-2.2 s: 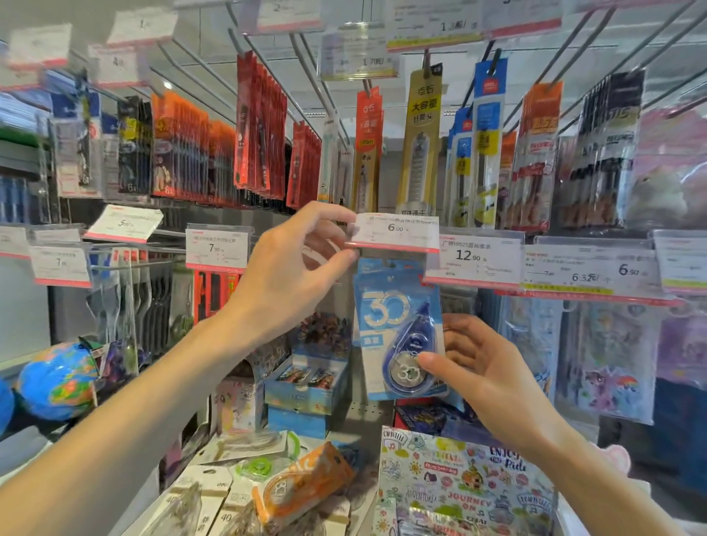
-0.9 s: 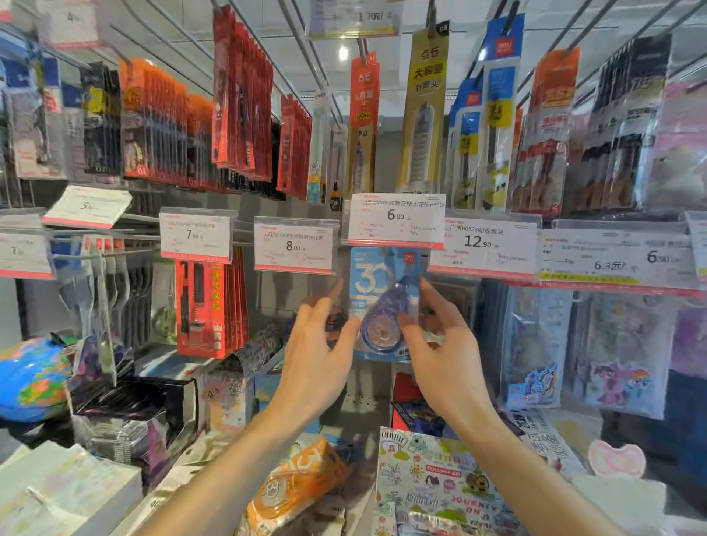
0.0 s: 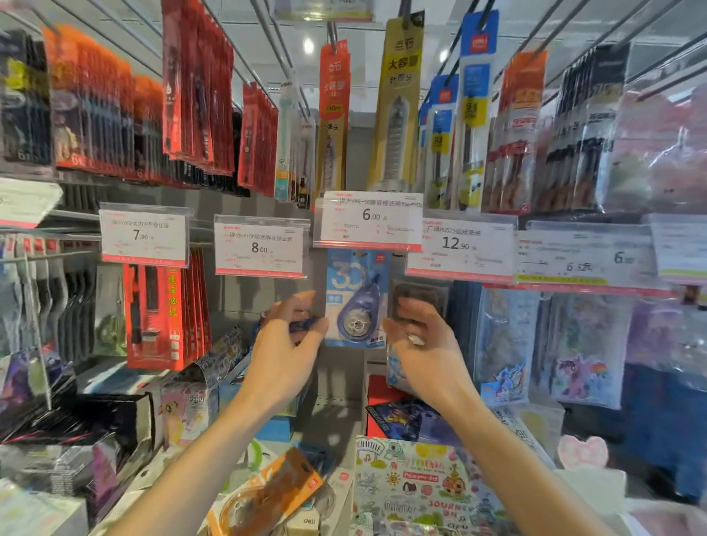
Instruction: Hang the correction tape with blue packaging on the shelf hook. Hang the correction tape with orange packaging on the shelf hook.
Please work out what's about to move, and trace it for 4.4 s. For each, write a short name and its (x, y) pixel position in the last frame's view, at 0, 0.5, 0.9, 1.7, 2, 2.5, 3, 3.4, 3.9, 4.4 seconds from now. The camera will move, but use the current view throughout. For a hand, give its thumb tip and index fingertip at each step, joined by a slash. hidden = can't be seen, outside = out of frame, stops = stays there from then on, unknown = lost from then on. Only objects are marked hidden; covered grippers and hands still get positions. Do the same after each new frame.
blue correction tape pack: (315, 461) (315, 461) (315, 461) hidden hidden hidden (301, 473) (306, 471) (292, 436) (224, 433)
orange correction tape pack: (265, 495) (265, 495) (265, 495) (263, 498) (259, 483) (237, 448) (226, 429) (219, 434) (210, 429) (177, 413)
left hand: (323, 317)/(316, 292) (280, 384)/(276, 377) (154, 424)/(156, 409) (181, 453)/(185, 439) (198, 460)/(204, 441) (215, 464)/(224, 424) (213, 441)/(209, 414) (207, 447)/(201, 422) (202, 432)/(200, 408) (179, 422)/(183, 404)
right hand: (386, 320)/(395, 301) (399, 379)/(394, 379) (298, 414)/(294, 412) (286, 480)/(300, 506) (273, 469)/(302, 466) (260, 435)/(280, 423) (293, 468)/(310, 463) (271, 472)/(312, 461) (260, 451)/(297, 412) (181, 455)/(223, 407)

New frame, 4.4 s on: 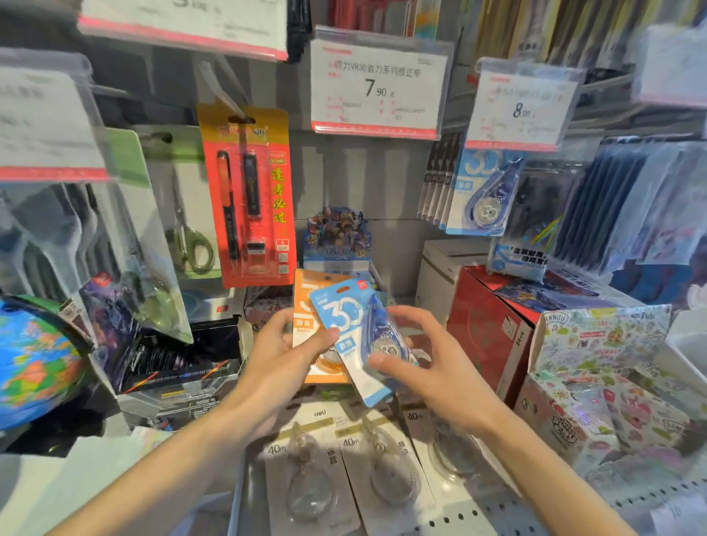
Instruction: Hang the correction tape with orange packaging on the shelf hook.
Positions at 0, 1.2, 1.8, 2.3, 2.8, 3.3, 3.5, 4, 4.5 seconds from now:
blue correction tape pack: (366, 337) (706, 265) outside outside outside (622, 177) (625, 178) outside outside
orange correction tape pack: (318, 326) (537, 264) (695, 165) (685, 121) (637, 143) (563, 167) (584, 173) (581, 220) (594, 229)
6.00 price tag holder: (674, 66) (674, 66) (674, 66) (676, 46) (651, 69) (604, 84) stops
left hand: (336, 333)/(322, 317) (538, 290)/(513, 257) (698, 201)/(682, 122) (699, 162)/(657, 79) (659, 186)/(598, 111) (564, 190)/(540, 139) (593, 195)/(550, 146) (566, 231)/(549, 192) (576, 236)/(561, 205)
right hand: (371, 361)/(386, 311) (668, 286)/(639, 254) outside/(694, 210) (663, 215)/(657, 180) (639, 203)/(661, 151) (525, 191)/(532, 161) (533, 199)/(529, 177) (605, 229)/(589, 220) (602, 242)/(582, 223)

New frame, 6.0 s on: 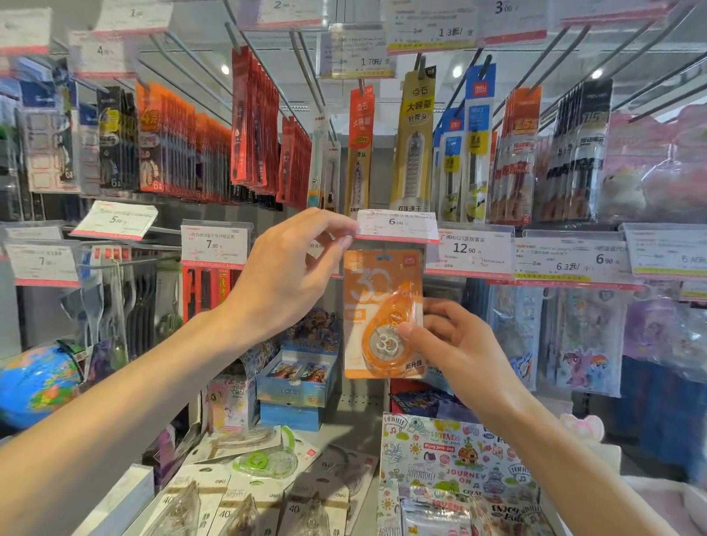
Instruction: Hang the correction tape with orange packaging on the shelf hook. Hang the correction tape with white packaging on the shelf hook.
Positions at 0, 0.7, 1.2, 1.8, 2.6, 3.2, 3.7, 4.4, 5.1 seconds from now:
orange correction tape pack: (383, 314) (379, 300) stops
white 40m correction tape pack: (177, 511) (177, 511) (177, 511) (177, 511) (177, 511) (167, 524) (180, 524) (194, 439) (169, 444)
white 40m correction tape pack: (241, 515) (241, 515) (241, 515) (241, 515) (241, 515) (241, 515) (241, 515) (241, 515) outside
left hand: (342, 239)/(355, 228) (364, 308)/(355, 285) (364, 308)/(356, 284) (312, 370)/(314, 363) (122, 426)/(127, 417) (107, 463)/(121, 448) (127, 467)/(134, 453) (173, 454)/(187, 429) (156, 466)/(166, 439)
right hand: (404, 324)/(407, 306) (391, 310)/(402, 277) (392, 308)/(400, 284) (430, 374)/(424, 374) (254, 415)/(252, 411) (170, 498)/(206, 506) (171, 513)/(230, 469) (212, 433)/(232, 409) (210, 518)/(235, 516)

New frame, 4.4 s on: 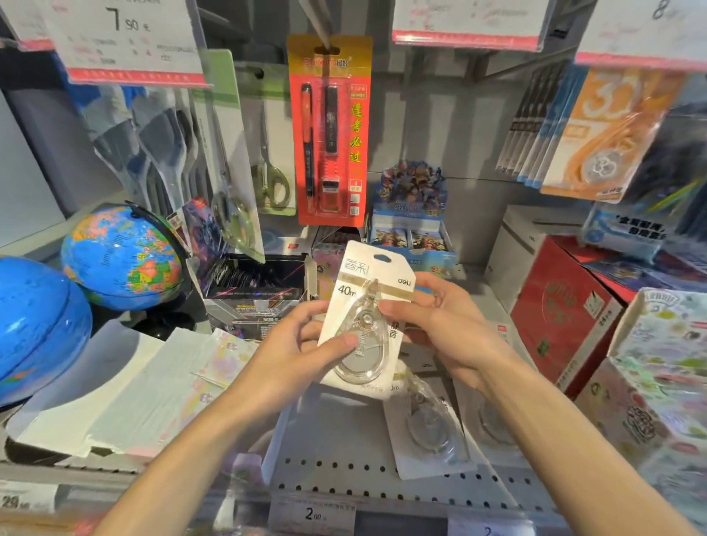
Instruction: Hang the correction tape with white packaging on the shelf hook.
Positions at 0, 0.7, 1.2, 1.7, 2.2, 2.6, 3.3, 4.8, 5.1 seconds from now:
white 40m correction tape pack: (366, 320) (335, 327) (315, 329) (329, 313) (466, 239) (675, 183) outside (684, 147) outside
white 40m correction tape pack: (429, 425) (416, 428) (395, 430) (432, 346) (642, 274) outside outside hidden hidden
8.00 price tag holder: (650, 28) (650, 28) (650, 28) (650, 28) (650, 28) (650, 28) outside (674, 9) (674, 9)
left hand: (357, 339)/(344, 308) (325, 349)/(322, 320) (307, 353)/(301, 322) (323, 340)/(318, 311) (418, 273)/(413, 226) (537, 219)/(517, 162) (602, 128)/(603, 33) (523, 211)/(511, 155) (572, 226)/(545, 182)
right hand: (380, 312)/(387, 285) (386, 392)/(405, 387) (361, 412)/(393, 377) (419, 337)/(435, 319) (575, 269)/(588, 243) outside (699, 157)/(703, 139) (570, 167)/(554, 179) (606, 217)/(578, 202)

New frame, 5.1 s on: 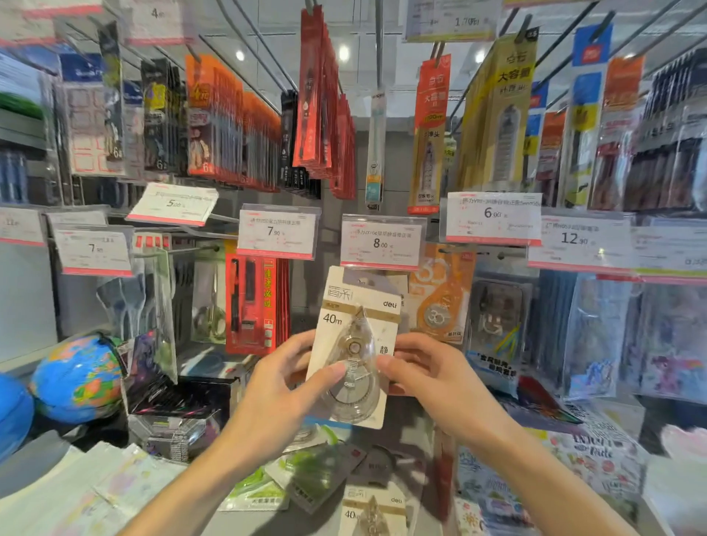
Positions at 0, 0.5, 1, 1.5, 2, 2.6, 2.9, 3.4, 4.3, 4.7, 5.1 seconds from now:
white 40m correction tape pack: (353, 347) (405, 341) (404, 330) (382, 310) (379, 311) (375, 303) (376, 301) (377, 300) (375, 289) stops
8.00 price tag holder: (382, 243) (382, 243) (383, 233) (386, 221) (383, 238) stops
left hand: (346, 364)/(339, 332) (343, 306)/(342, 285) (337, 258)/(337, 253) (336, 243)/(338, 228) (341, 287)/(342, 270) (369, 298)/(347, 257) (368, 294)/(346, 259) (369, 288)/(350, 257) (306, 379)/(306, 371) (235, 403)/(235, 392) (189, 421)/(192, 409)
right hand: (379, 358)/(378, 345) (418, 347)/(423, 324) (419, 338)/(423, 316) (397, 314)/(404, 290) (391, 314)/(411, 275) (381, 296)/(408, 259) (383, 298)/(392, 262) (385, 298)/(387, 263) (423, 370)/(421, 364) (363, 401)/(363, 396) (298, 431)/(300, 431)

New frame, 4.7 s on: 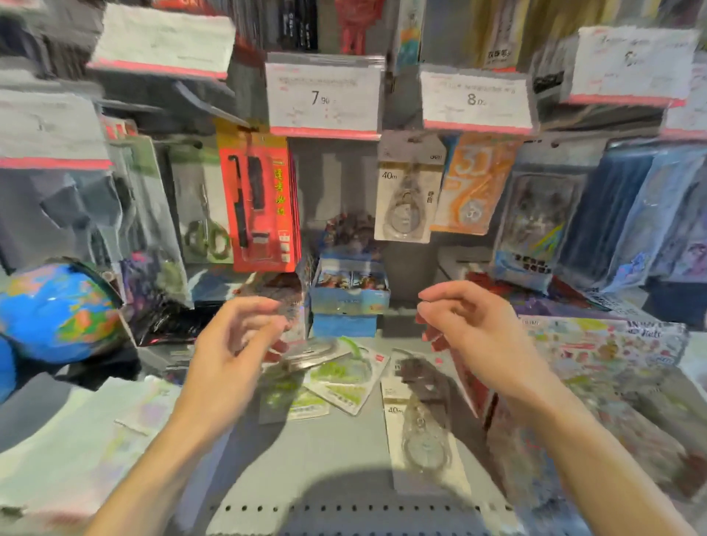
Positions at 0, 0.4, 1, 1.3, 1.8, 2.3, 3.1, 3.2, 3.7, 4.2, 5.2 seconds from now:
white 40m correction tape pack: (304, 356) (304, 356) (298, 355) (312, 334) (312, 343) (306, 327) (329, 361) (327, 361) (300, 337) (335, 273) (429, 163)
white 40m correction tape pack: (422, 438) (422, 438) (422, 438) (422, 438) (422, 438) (422, 438) (412, 434) (408, 435) (384, 410) (441, 276) (511, 202)
8.00 price tag holder: (477, 101) (477, 101) (477, 101) (477, 101) (477, 101) (477, 101) (477, 101) (477, 101) (477, 101) (477, 101) (488, 62)
left hand: (279, 322)/(280, 311) (220, 347)/(221, 334) (218, 351)/(219, 340) (256, 346)/(256, 363) (275, 320)/(279, 328) (298, 349)/(292, 329) (318, 378)/(319, 361) (316, 378)/(317, 360) (287, 357)/(291, 335) (324, 292)/(330, 262) (424, 191)/(414, 146)
right hand: (422, 308)/(423, 302) (333, 344)/(334, 343) (303, 355)/(315, 330) (314, 342)/(327, 315) (330, 348)/(338, 323) (342, 329)/(336, 327) (395, 422)/(424, 413) (391, 423)/(420, 412) (376, 402)/(395, 364) (435, 269)/(454, 238) (501, 183)/(506, 169)

